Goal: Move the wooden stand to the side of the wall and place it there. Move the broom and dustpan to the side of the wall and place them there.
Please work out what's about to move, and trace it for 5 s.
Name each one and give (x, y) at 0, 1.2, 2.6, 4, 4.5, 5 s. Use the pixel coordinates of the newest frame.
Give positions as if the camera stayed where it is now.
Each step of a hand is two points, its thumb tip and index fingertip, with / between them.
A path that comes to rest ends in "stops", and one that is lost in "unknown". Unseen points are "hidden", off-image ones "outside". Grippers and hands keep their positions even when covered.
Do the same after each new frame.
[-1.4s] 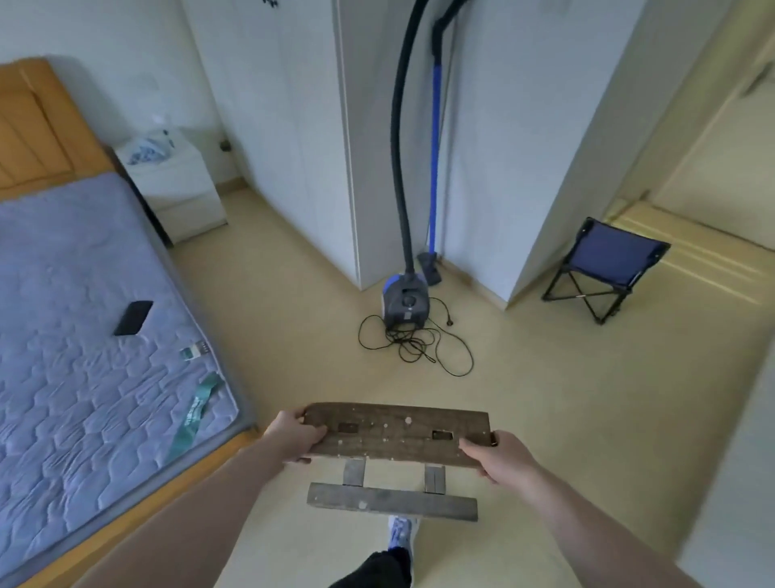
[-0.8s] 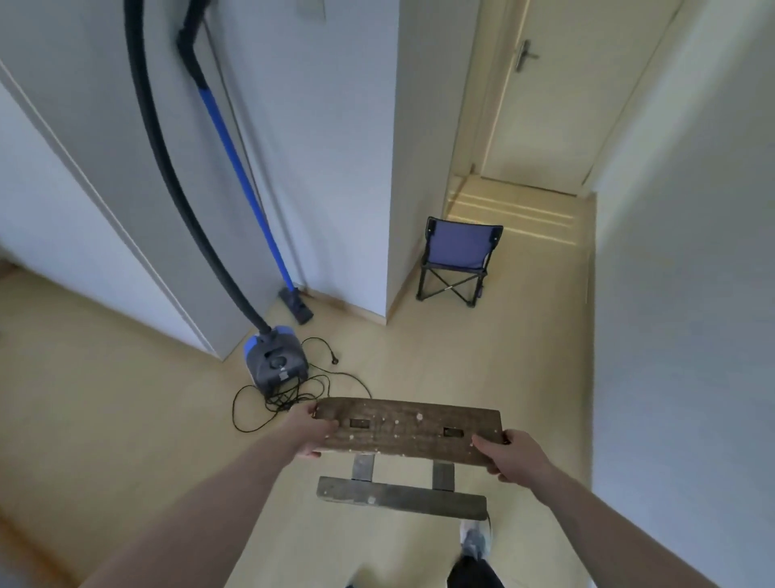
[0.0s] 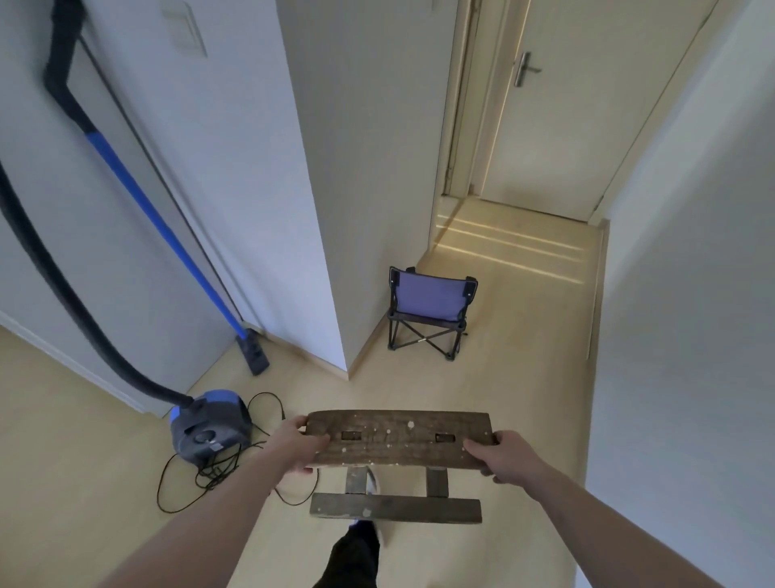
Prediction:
small wooden stand: (398, 441) (429, 274) (400, 351) (417, 294) hidden hidden
left hand: (330, 439)/(316, 419) (384, 295)/(375, 293) (371, 360)/(369, 357) (377, 404)/(355, 409) outside outside
right hand: (463, 441)/(475, 453) (464, 291)/(470, 297) (426, 363)/(434, 368) (396, 337)/(375, 334) outside outside

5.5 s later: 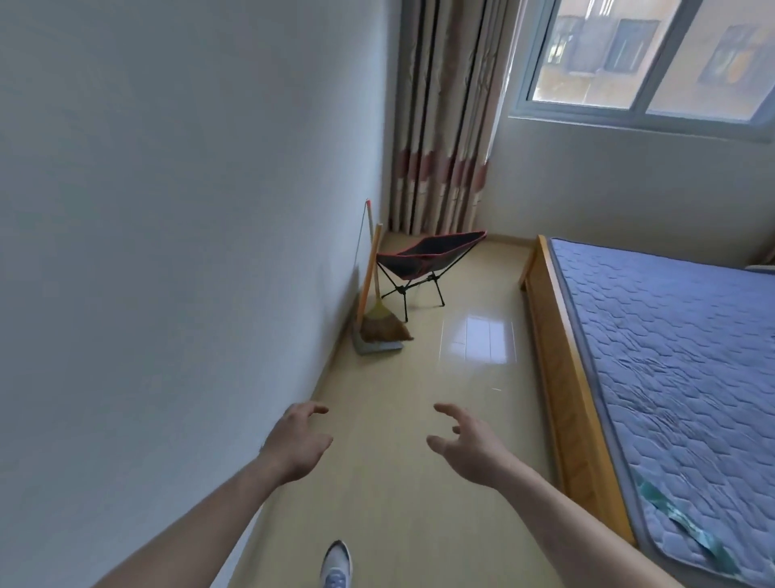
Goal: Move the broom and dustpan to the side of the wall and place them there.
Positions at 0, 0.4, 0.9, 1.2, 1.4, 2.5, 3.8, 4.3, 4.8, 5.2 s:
gray dustpan with wooden handle: (369, 344) (369, 344) (369, 344) (369, 344) (369, 344) (369, 344) (374, 224) (381, 223) (387, 225) (386, 235)
left hand: (330, 438)/(327, 409) (327, 332)/(326, 318) (360, 265)/(359, 256) (369, 236)/(366, 231) (368, 226)/(364, 221) (383, 209)/(374, 213) (359, 224)/(364, 222) (370, 223)/(374, 220) (378, 224)/(381, 224) (381, 234)/(380, 233)
right hand: (429, 436)/(434, 405) (404, 330)/(411, 313) (416, 269)/(422, 259) (422, 238)/(425, 232) (412, 226)/(413, 222) (401, 197)/(400, 195) (364, 217)/(370, 216) (375, 223)/(377, 227) (392, 225)/(394, 230) (398, 230)/(398, 232)

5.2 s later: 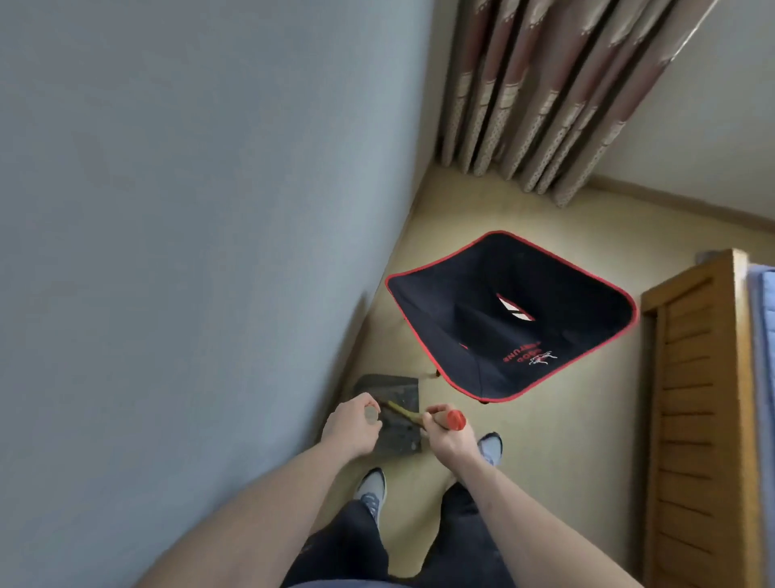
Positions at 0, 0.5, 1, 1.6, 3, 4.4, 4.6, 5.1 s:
straw broom with red-tipped handle: (412, 416) (476, 521) outside outside hidden hidden hidden hidden
gray dustpan with wooden handle: (394, 424) (420, 495) outside outside outside hidden hidden hidden
left hand: (380, 423)/(379, 416) (466, 524)/(465, 504) outside outside unknown
right hand: (427, 415)/(426, 416) (547, 582)/outside outside outside unknown

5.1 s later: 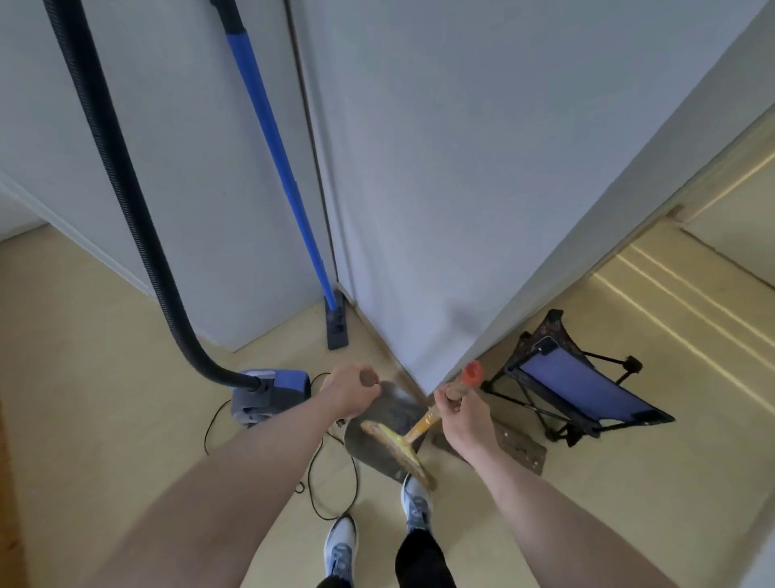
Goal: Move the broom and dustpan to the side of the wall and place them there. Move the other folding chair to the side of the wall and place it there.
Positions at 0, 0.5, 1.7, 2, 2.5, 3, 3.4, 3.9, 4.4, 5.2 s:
straw broom with red-tipped handle: (409, 436) (418, 347) (410, 364) (416, 372) (420, 373) (438, 399) (438, 399) hidden hidden hidden
gray dustpan with wooden handle: (381, 427) (384, 422) (384, 434) (384, 435) (384, 434) (385, 447) (385, 447) hidden hidden hidden
left hand: (379, 387)/(381, 384) (404, 348)/(404, 345) (396, 384)/(392, 358) (405, 376)/(399, 354) (396, 380)/(396, 352) (353, 435)/(343, 408) (261, 563)/(235, 537) outside unknown
right hand: (438, 389)/(439, 407) (429, 339)/(431, 349) (449, 333)/(448, 347) (447, 344)/(455, 350) (449, 341)/(456, 350) (436, 432)/(442, 424) (346, 475)/(344, 455) outside unknown

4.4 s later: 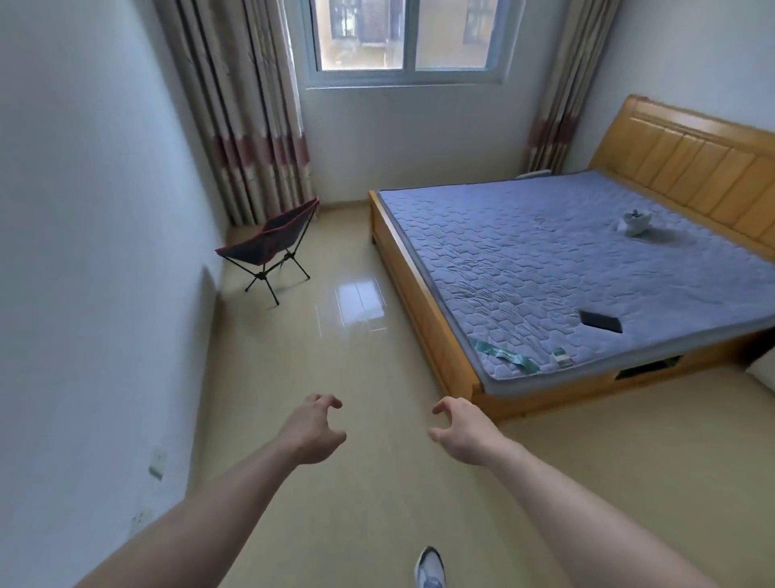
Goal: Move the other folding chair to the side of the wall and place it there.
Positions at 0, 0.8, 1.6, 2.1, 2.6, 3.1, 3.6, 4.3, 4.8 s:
black folding chair with red trim: (271, 240) (271, 240) (271, 240) (271, 240) (271, 240) (271, 240) (273, 242) (280, 225) (301, 217)
left hand: (341, 434)/(340, 408) (238, 308)/(229, 299) (231, 221)/(227, 218) (235, 207)/(229, 208) (233, 203)/(230, 208) (242, 204)/(235, 212) (260, 226)/(255, 231) (232, 190)/(233, 192) (242, 176)/(244, 177)
right hand: (427, 431)/(434, 412) (301, 270)/(300, 264) (283, 203)/(285, 200) (277, 183)/(277, 182) (276, 179)/(279, 178) (290, 182)/(296, 178) (302, 200)/(309, 196) (313, 179)/(312, 180) (326, 182)/(327, 184)

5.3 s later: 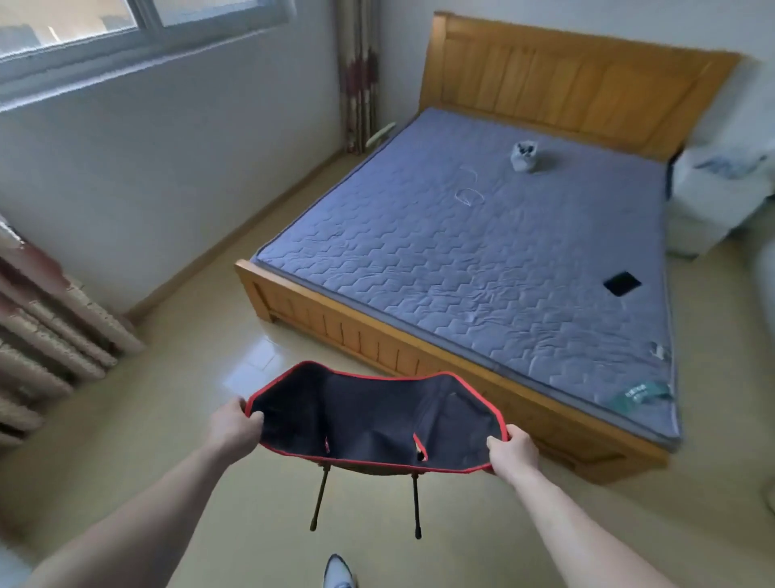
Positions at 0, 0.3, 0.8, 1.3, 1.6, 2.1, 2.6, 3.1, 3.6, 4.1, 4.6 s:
black folding chair with red trim: (374, 422) (500, 469) outside outside outside outside outside outside outside outside outside
left hand: (250, 417)/(249, 421) (398, 426)/(394, 431) (692, 503)/(684, 505) outside outside outside outside outside outside outside outside
right hand: (493, 441)/(488, 442) (660, 560)/(654, 557) outside outside outside unknown

